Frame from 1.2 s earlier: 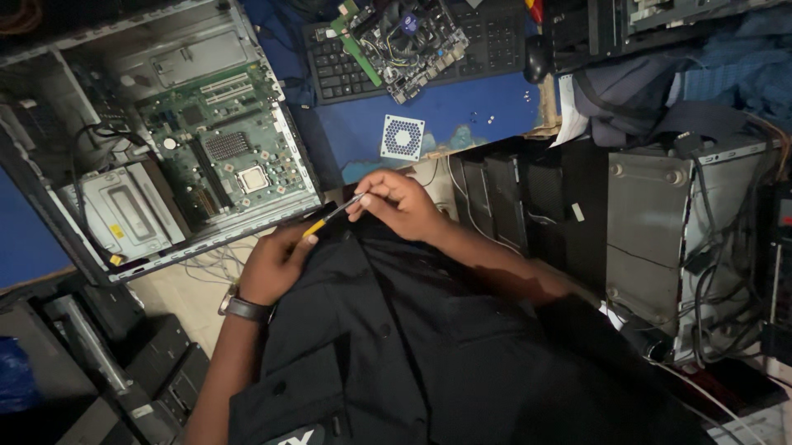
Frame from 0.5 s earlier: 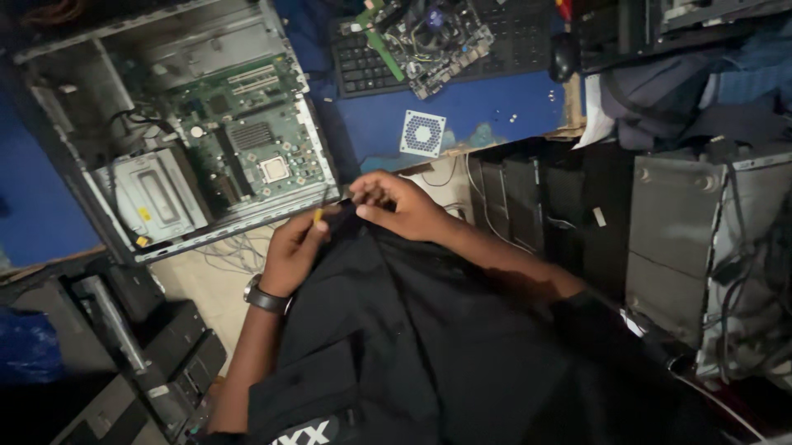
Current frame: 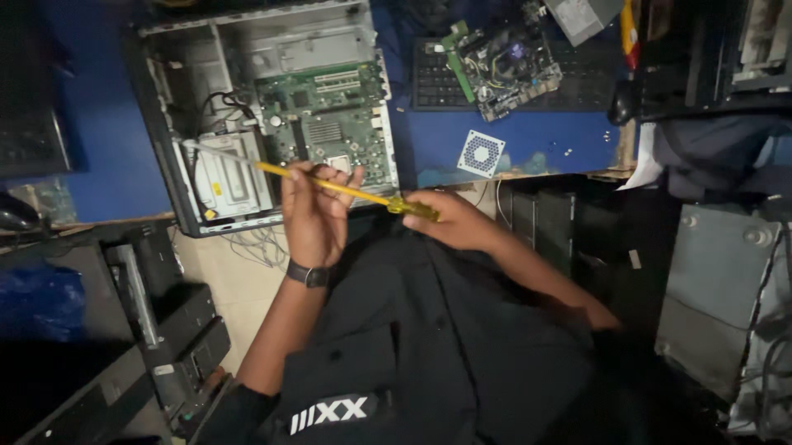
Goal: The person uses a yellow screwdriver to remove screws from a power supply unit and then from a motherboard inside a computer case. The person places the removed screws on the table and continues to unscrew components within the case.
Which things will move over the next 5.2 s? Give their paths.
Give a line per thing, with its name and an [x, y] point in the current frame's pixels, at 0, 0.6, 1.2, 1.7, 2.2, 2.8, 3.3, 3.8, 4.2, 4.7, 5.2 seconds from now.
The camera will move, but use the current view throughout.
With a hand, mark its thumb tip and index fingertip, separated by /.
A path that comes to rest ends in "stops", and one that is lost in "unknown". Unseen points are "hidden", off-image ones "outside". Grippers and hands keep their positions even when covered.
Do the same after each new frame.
yellow screwdriver: [332, 187] [384, 149] [375, 197] [376, 137] [376, 83] [380, 84] [379, 87] [377, 89] [377, 89] [378, 80] [378, 67]
left hand: [295, 171]/[313, 165] [356, 168]/[348, 143] [345, 180]/[353, 166] [360, 133]/[374, 123] [370, 98]/[380, 88] [370, 98]/[378, 89] [370, 99]/[378, 89] [367, 98]/[377, 92] [373, 106]/[374, 93] [374, 99]/[382, 83] [374, 90]/[385, 69]
right hand: [406, 222]/[401, 201] [440, 208]/[448, 180] [397, 244]/[401, 217] [362, 167]/[369, 127] [340, 98]/[345, 50] [348, 100]/[354, 54] [344, 102]/[350, 60] [341, 109]/[355, 70] [330, 99]/[354, 76] [341, 92]/[379, 80] [343, 71]/[400, 73]

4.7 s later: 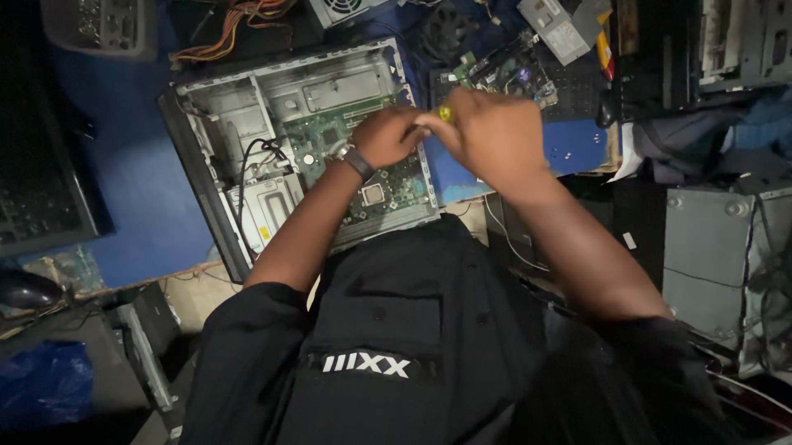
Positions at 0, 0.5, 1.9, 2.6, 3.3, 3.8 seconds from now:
yellow screwdriver: [439, 115] [442, 104] [440, 98] [433, 86] [362, 173] [357, 203]
left hand: [423, 133]/[429, 120] [426, 125]/[437, 107] [445, 107]/[452, 84] [431, 99]/[435, 82] [364, 165]/[346, 142] [368, 209]/[359, 188]
right hand: [427, 123]/[457, 111] [428, 106]/[470, 106] [447, 84]/[462, 74] [424, 88]/[442, 68] [453, 237]/[449, 209] [546, 175]/[553, 172]

